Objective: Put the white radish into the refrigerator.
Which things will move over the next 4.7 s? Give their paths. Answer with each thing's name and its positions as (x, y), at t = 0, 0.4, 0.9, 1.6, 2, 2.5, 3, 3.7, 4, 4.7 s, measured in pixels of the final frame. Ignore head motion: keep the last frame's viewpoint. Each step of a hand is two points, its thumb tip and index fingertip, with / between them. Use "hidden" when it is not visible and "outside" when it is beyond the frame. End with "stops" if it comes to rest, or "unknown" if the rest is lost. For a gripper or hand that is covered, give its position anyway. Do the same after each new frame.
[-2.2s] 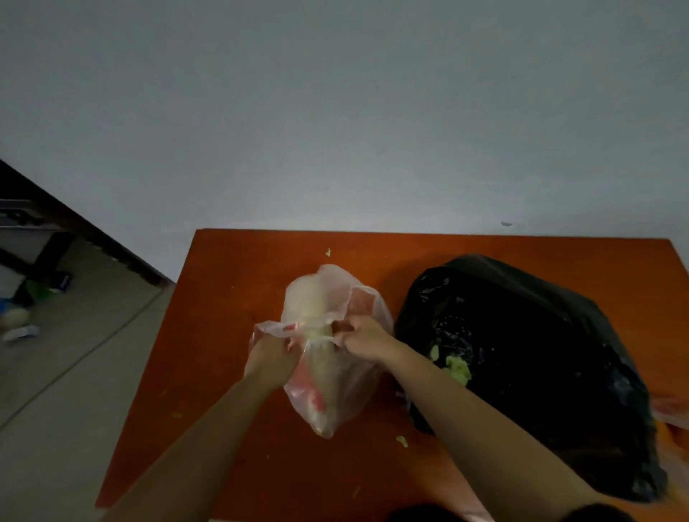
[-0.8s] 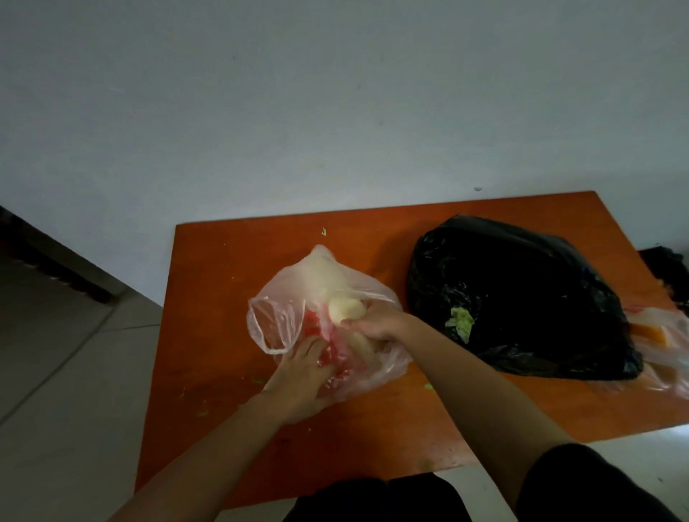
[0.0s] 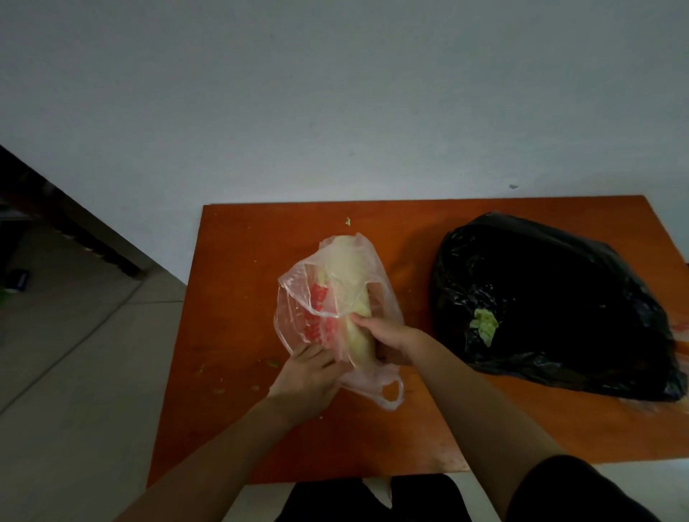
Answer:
white radish: (350, 299) (353, 285) (390, 290) outside hidden hidden hidden hidden hidden hidden
large clear plastic bag with red print: (334, 314) (330, 309) (322, 266) (340, 266) stops
left hand: (338, 380)/(348, 367) (323, 373)/(333, 366) (331, 320)/(330, 298) outside/(659, 358) unknown
right hand: (346, 311)/(355, 316) (347, 288)/(355, 293) (395, 312)/(388, 314) outside unknown

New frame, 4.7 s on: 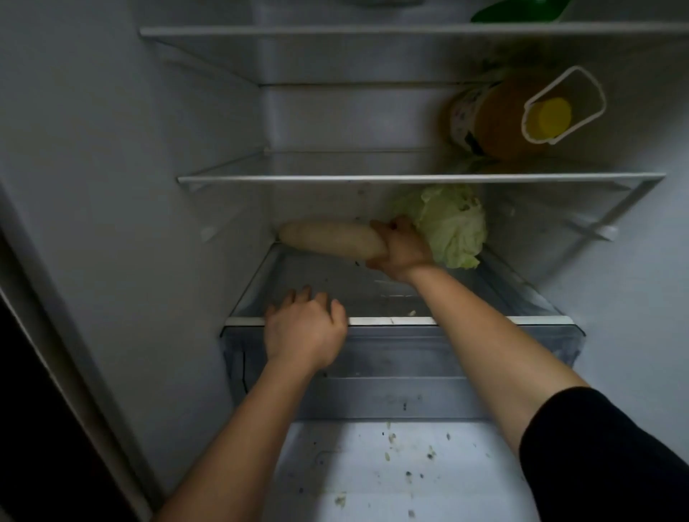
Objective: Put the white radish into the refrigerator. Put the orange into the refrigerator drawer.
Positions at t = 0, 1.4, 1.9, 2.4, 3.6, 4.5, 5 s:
white radish: (334, 239) (339, 260) stops
clear refrigerator drawer: (401, 371) (420, 460) outside outside stops
left hand: (330, 301)/(323, 300) (314, 392)/(303, 415) (322, 465)/(303, 482) outside unknown
right hand: (364, 265)/(371, 226) (460, 442)/(481, 391) outside/(517, 452) outside unknown

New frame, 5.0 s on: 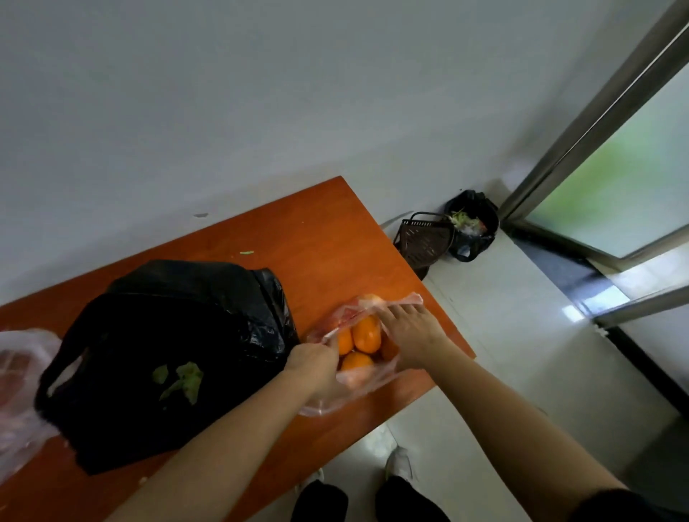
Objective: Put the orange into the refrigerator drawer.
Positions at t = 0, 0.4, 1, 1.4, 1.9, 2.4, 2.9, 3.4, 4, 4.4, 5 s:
yellowish orange: (356, 368) (356, 368) (368, 367) (363, 353) (368, 343) (506, 249) hidden hidden hidden hidden hidden
bright glossy orange: (367, 334) (367, 331) (404, 307) (430, 309) (446, 317) (634, 319) hidden hidden hidden hidden hidden
left hand: (351, 386)/(335, 335) (358, 369)/(348, 323) (388, 382)/(354, 342) (380, 370)/(354, 346) (389, 369)/(359, 331) (516, 274)/(506, 198) unknown
right hand: (390, 363)/(375, 305) (366, 354)/(366, 306) (400, 311)/(399, 299) (420, 311)/(421, 294) (434, 321)/(436, 298) (585, 302)/(636, 280) unknown

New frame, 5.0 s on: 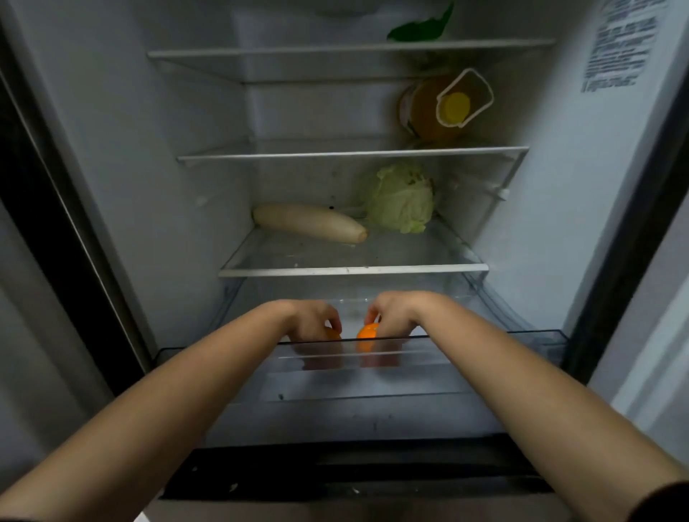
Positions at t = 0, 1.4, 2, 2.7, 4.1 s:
yellowish orange: (331, 338) (326, 368) stops
bright glossy orange: (369, 337) (373, 373) stops
right hand: (369, 353)/(372, 333) outside unknown

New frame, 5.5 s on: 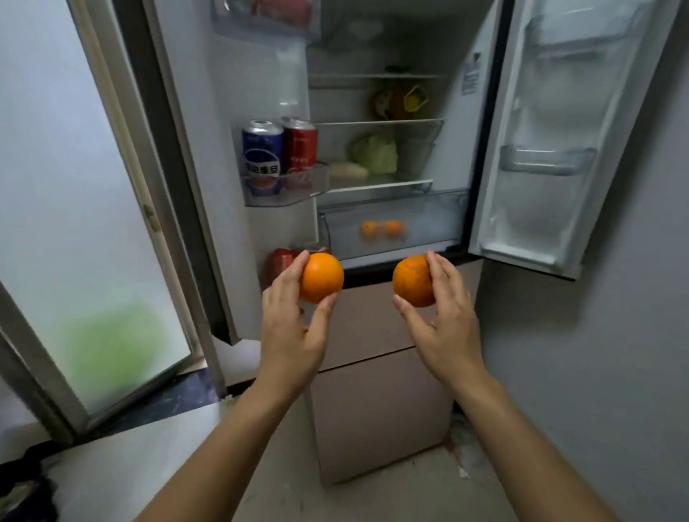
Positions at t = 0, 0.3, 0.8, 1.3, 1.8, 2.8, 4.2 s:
bright round orange: (321, 277) (384, 213) (378, 174) (352, 209) (347, 233) (386, 215) hidden
darker orange: (416, 280) (452, 231) (430, 173) (391, 195) (378, 219) (403, 199) hidden
left hand: (334, 297)/(310, 250) (392, 227)/(376, 193) (386, 176)/(371, 159) (358, 208)/(349, 206) (355, 224)/(351, 221) (375, 213)/(355, 199) unknown
right hand: (397, 299)/(430, 250) (436, 241)/(463, 208) (420, 179)/(438, 156) (389, 199)/(388, 189) (388, 219)/(372, 213) (398, 203)/(403, 180) outside

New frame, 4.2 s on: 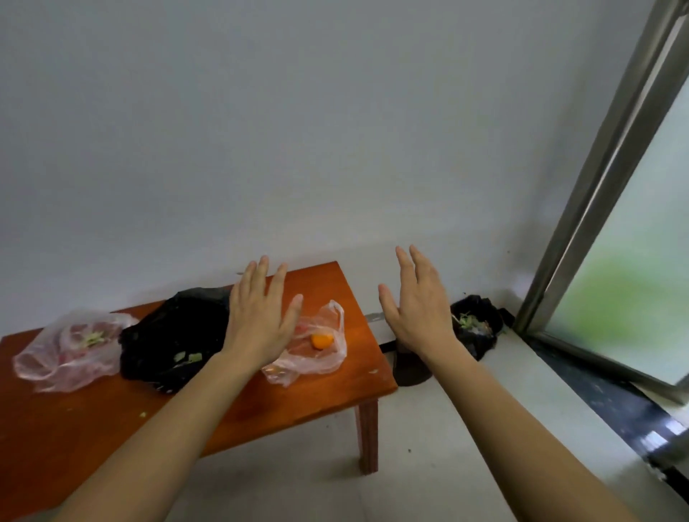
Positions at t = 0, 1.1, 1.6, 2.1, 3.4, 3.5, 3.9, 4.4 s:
small clear plastic bag: (309, 344) (309, 351) (309, 355) (309, 346) (278, 320) (272, 324) (250, 309) (266, 317)
small orange: hidden (282, 349) (283, 359) (291, 343) (251, 269) (250, 272) (268, 269) (404, 321)
small orange: (322, 340) (317, 337) (318, 341) (319, 338) (296, 311) (294, 311) (292, 300) (441, 425)
left hand: (297, 293)/(279, 263) (282, 349)/(283, 340) (288, 367)/(282, 347) (293, 348)/(289, 336) (263, 269)/(254, 257) (261, 273)/(254, 260) (276, 271)/(272, 257) (415, 339)/(418, 301)
right hand: (383, 284)/(403, 249) (316, 346)/(322, 326) (311, 347)/(321, 328) (315, 338)/(321, 326) (286, 315)/(303, 313) (287, 314)/(301, 313) (282, 305)/(298, 296) (430, 426)/(481, 404)

